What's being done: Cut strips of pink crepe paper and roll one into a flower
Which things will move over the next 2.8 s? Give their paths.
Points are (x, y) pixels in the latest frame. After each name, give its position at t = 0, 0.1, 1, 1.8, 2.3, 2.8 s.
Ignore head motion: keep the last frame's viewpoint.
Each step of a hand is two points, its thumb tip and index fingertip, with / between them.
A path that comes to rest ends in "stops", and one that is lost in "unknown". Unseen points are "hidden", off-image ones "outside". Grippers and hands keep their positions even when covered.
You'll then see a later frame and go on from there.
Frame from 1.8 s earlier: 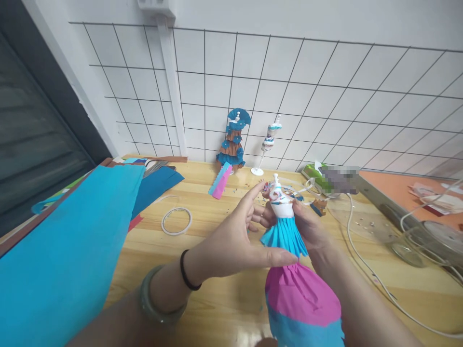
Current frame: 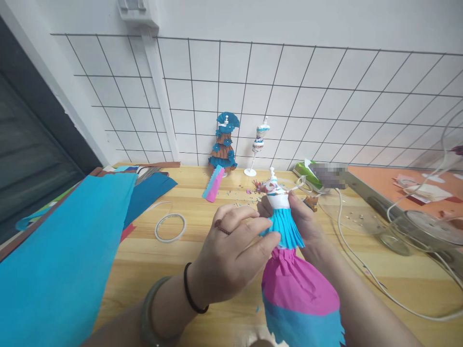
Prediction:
mini mannequin in pink and blue paper dress: (287, 256) (287, 256) (289, 255) (276, 248) stops
left hand: (266, 242)/(279, 241) (267, 243)/(280, 242) (267, 242)/(279, 229) (255, 233)/(260, 232) (260, 235)/(275, 227) (259, 233)/(270, 221)
right hand: (290, 191)/(268, 196) (290, 191)/(269, 197) (278, 192)/(264, 197) (277, 187)/(264, 188) stops

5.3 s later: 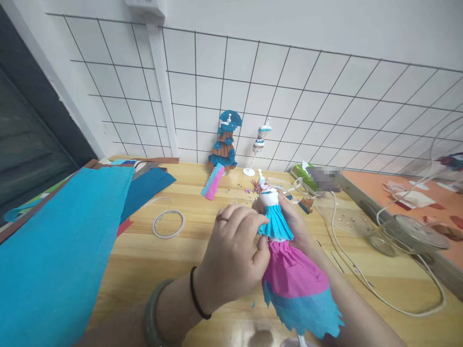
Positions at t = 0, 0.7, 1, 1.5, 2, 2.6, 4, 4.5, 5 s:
mini mannequin in pink and blue paper dress: (282, 251) (271, 246) (272, 247) (286, 250) (290, 256) (292, 257) (301, 264) (274, 277) (252, 258)
left hand: (260, 238)/(269, 225) (261, 234)/(266, 238) (259, 233)/(271, 221) (270, 239)/(278, 223) (279, 250)/(284, 230) (291, 263)/(290, 228) (298, 272)/(284, 220) (276, 236)/(274, 222) (267, 227)/(266, 208)
right hand: (276, 191)/(265, 198) (284, 191)/(273, 180) (287, 192)/(276, 179) (293, 189)/(277, 187) (285, 192)/(272, 191) (285, 193)/(271, 190) (296, 196)/(267, 187) (274, 209)/(250, 193) (268, 198)/(252, 184)

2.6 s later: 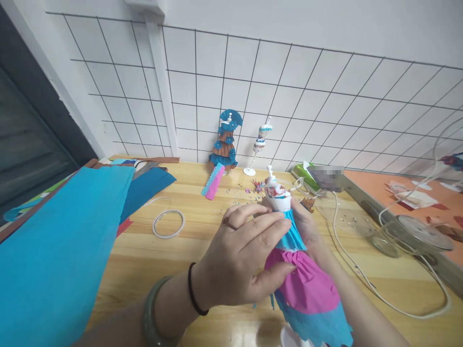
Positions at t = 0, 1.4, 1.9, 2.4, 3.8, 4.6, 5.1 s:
mini mannequin in pink and blue paper dress: (294, 258) (303, 265) (275, 278) (253, 258) (238, 253) (244, 265) (238, 270)
black thread snips: hidden hidden hidden hidden (322, 283) (323, 295) (278, 283)
left hand: (293, 264)/(292, 228) (300, 274)/(285, 221) (277, 236)/(275, 223) (268, 228)/(267, 208) (255, 224)/(252, 198) (262, 240)/(265, 211) (263, 242)/(265, 215)
right hand: (286, 192)/(272, 189) (297, 195)/(268, 186) (275, 209)/(251, 193) (269, 198)/(252, 184) (327, 295)/(321, 282) (324, 315)/(316, 279) (294, 304)/(275, 271)

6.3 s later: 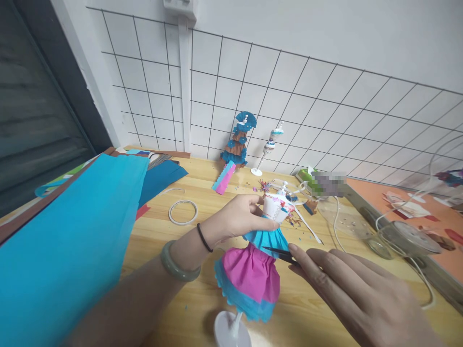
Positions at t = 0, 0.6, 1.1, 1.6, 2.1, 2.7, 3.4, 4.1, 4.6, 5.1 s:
mini mannequin in pink and blue paper dress: (257, 254) (255, 252) (257, 247) (269, 237) (272, 230) (263, 227) (261, 253) (261, 257) stops
black thread snips: (288, 255) (287, 253) (296, 251) (300, 265) (314, 266) (292, 254) (298, 251) (285, 247) stops
left hand: (281, 229)/(283, 215) (277, 226)/(277, 213) (273, 214)/(271, 202) (288, 217)/(290, 195) (285, 219)/(282, 184) (278, 206)/(275, 186) (276, 219)/(273, 207) (276, 223)/(272, 211) stops
right hand: (329, 284)/(297, 256) (324, 281)/(298, 257) (313, 272)/(300, 244) (320, 277)/(300, 270) (282, 254)/(277, 252) (286, 258)/(277, 254) (297, 260)/(298, 244) (288, 260)/(288, 242) (290, 258)/(289, 241) (291, 260)/(289, 244)

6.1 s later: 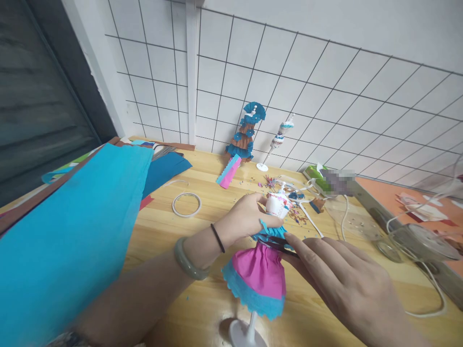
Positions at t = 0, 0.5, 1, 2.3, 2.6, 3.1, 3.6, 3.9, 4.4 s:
mini mannequin in pink and blue paper dress: (263, 254) (264, 255) (264, 254) (261, 211) (264, 213) (271, 219) (268, 219) (273, 207) (269, 212)
black thread snips: (282, 246) (281, 247) (281, 248) (311, 249) (311, 249) (315, 247) (315, 247) (315, 247) hidden
left hand: (285, 226)/(281, 210) (284, 226)/(280, 211) (284, 226)/(280, 210) (273, 192)/(269, 165) (274, 195)/(272, 164) (285, 202)/(279, 170) (286, 218)/(285, 170) (276, 190)/(263, 170) (274, 205)/(251, 184)
right hand: (296, 257)/(289, 239) (302, 258)/(289, 240) (304, 261)/(288, 245) (314, 258)/(311, 248) (313, 258)/(312, 250) (307, 221)/(302, 203) (277, 200)/(286, 170) (290, 182)/(295, 170) (278, 184)/(279, 181)

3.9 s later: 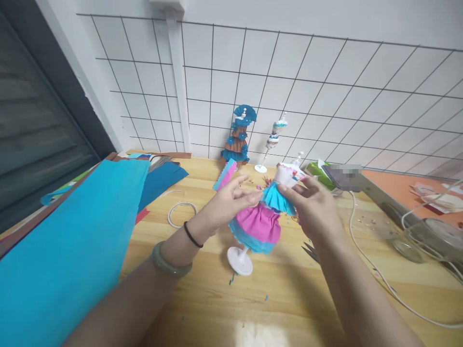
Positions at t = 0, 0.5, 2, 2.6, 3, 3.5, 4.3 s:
mini mannequin in pink and blue paper dress: (266, 214) (265, 218) (247, 219) (246, 220) (246, 222) stops
left hand: (264, 196)/(253, 174) (266, 211)/(245, 189) (256, 208)/(246, 191) (257, 209)/(244, 190) (257, 210)/(242, 189) stops
right hand: (280, 186)/(287, 172) (272, 188)/(274, 184) (264, 201)/(260, 200) (264, 201)/(259, 199) (260, 204)/(257, 201) (262, 199)/(260, 198) (261, 203)/(255, 199)

